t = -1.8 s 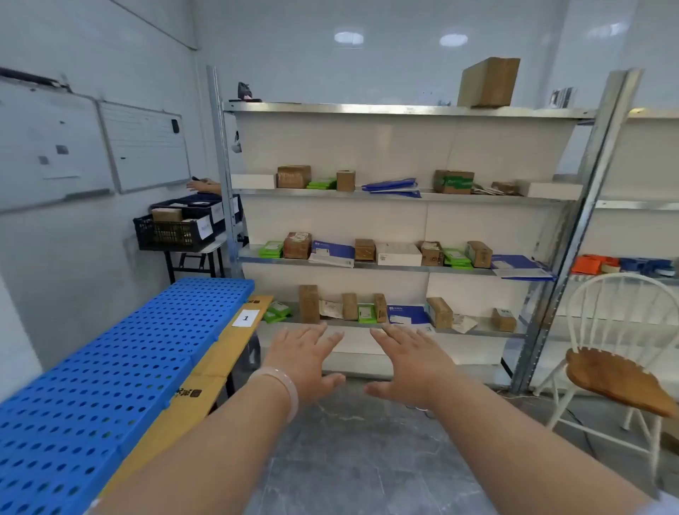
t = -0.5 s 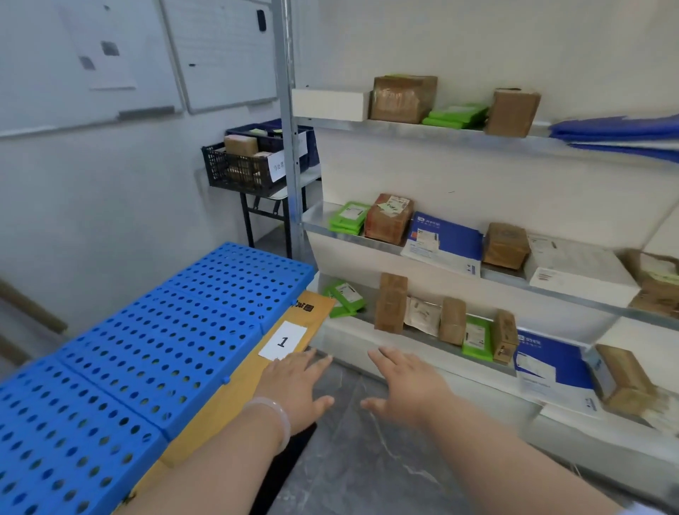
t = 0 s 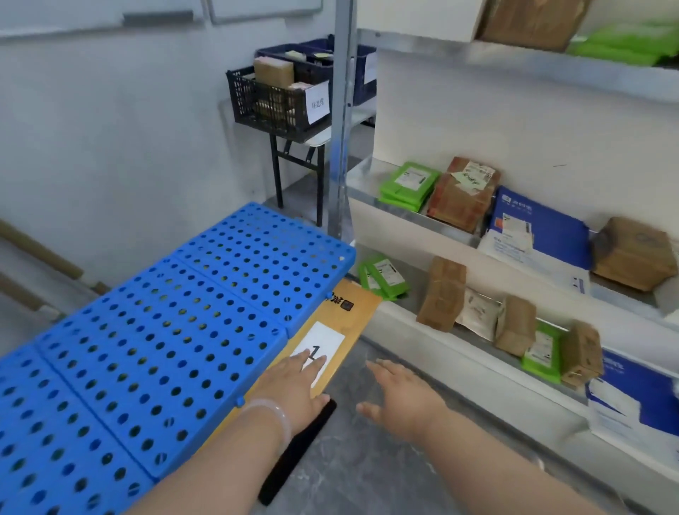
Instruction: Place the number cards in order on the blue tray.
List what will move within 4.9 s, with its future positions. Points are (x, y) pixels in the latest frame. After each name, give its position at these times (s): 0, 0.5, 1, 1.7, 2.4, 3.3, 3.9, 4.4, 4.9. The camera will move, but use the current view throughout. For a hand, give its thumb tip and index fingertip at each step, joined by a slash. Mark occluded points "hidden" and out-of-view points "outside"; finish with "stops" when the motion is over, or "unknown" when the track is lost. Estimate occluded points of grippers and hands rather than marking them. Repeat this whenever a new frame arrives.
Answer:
white number card 1: (316, 351) (316, 348) (340, 348) (249, 361) outside outside outside stops
left hand: (327, 387)/(324, 346) (307, 363)/(301, 337) (332, 367)/(318, 347) (245, 384)/(249, 384) outside outside outside outside outside
right hand: (358, 400)/(368, 354) (340, 369)/(340, 363) (351, 355)/(356, 356) (267, 352)/(275, 350) outside outside outside outside outside

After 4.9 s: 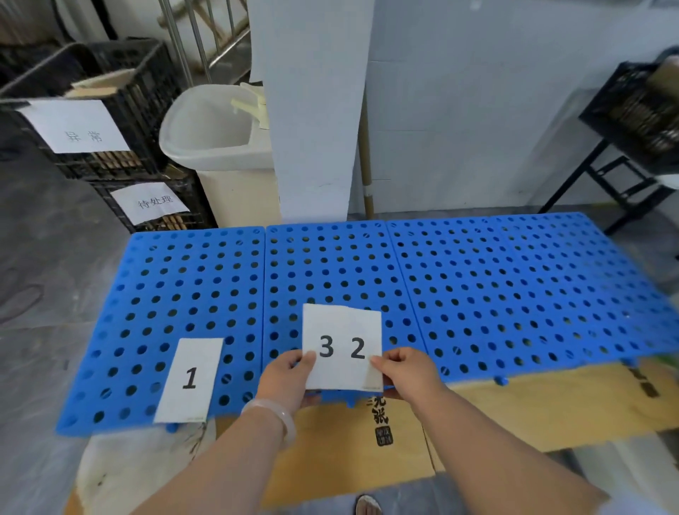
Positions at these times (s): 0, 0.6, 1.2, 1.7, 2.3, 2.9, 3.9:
white number card 2: (361, 349) (374, 372) (366, 364) stops
white number card 3: (325, 346) (333, 353) (366, 351) (418, 345) (507, 348) (519, 349) (519, 349)
white number card 4: hidden hidden hidden hidden (420, 342) (456, 338) (607, 336)
left hand: (312, 352)/(316, 357) (319, 359)/(321, 361) (355, 360)/(357, 363) (398, 350)/(400, 352) (442, 349)/(438, 351) (493, 343)/(489, 345) (607, 332)/(600, 334)
right hand: (372, 357)/(380, 362) (386, 369)/(397, 372) (398, 350)/(397, 361) (434, 357)/(444, 365) (523, 354)/(530, 361) (543, 341)/(552, 352) (657, 346)/(651, 346)

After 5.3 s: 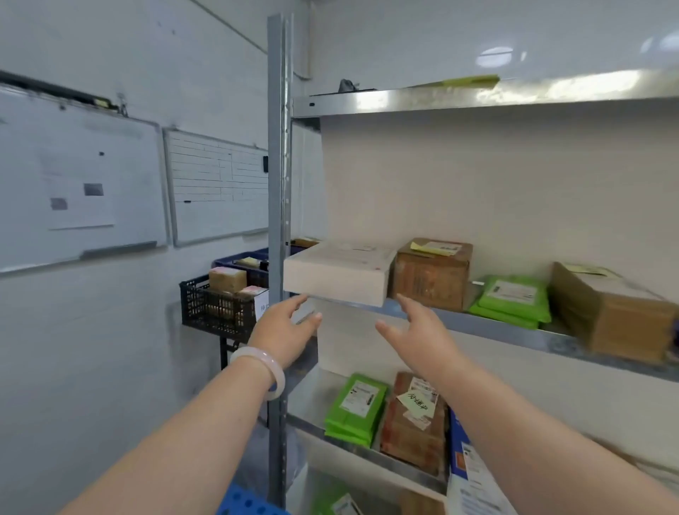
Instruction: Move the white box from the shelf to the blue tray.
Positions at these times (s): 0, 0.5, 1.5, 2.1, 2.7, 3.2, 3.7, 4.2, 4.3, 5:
flat white box: (339, 271) (351, 267) (330, 269) (259, 393) hidden hidden hidden hidden hidden hidden
left hand: (319, 313)/(307, 291) (322, 271)/(301, 256) (288, 278)/(281, 263) (203, 434)/(165, 401) unknown
right hand: (374, 317)/(397, 291) (378, 274)/(389, 274) (370, 275)/(373, 268) (320, 382)/(325, 341) unknown

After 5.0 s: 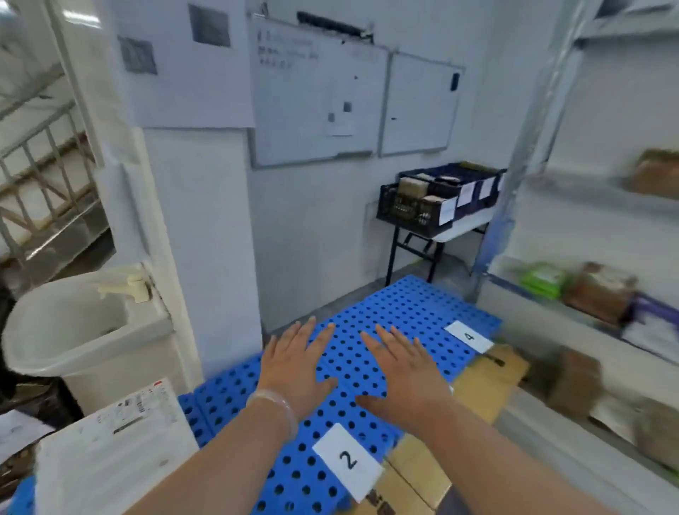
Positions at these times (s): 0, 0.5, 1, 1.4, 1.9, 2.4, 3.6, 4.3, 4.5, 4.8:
left hand: (339, 368)/(330, 314) outside outside outside unknown
right hand: (353, 389)/(365, 323) outside outside outside unknown

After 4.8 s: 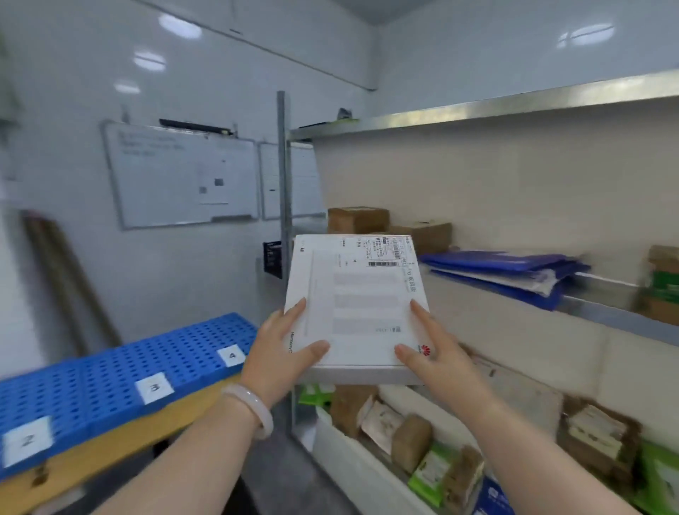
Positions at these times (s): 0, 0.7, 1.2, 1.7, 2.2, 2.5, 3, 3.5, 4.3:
flat white box: (358, 307) (85, 326) outside outside outside outside outside outside outside
left hand: (327, 339)/(306, 295) (61, 362)/(15, 339) outside outside outside outside outside outside outside
right hand: (397, 340)/(413, 296) (130, 336)/(139, 303) outside/(9, 330) outside outside outside outside outside outside

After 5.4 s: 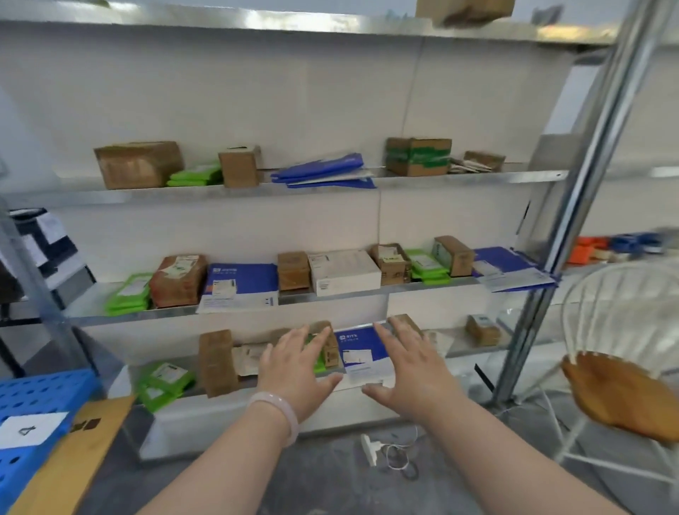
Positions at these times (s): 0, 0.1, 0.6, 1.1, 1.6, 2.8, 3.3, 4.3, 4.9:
flat white box: (344, 271) (344, 271) (344, 271) (344, 271) (345, 270) (323, 251) (236, 279) hidden hidden
left hand: (342, 366)/(327, 319) (350, 350)/(336, 309) (344, 286)/(337, 263) (337, 279)/(327, 266) (332, 277)/(319, 274) (313, 258)/(295, 250) (236, 302)/(203, 293) unknown
right hand: (359, 380)/(377, 315) (365, 364)/(382, 306) (361, 286)/(376, 256) (369, 272)/(378, 260) (376, 270)/(377, 264) (351, 248)/(352, 236) (278, 270)/(273, 252) outside unknown

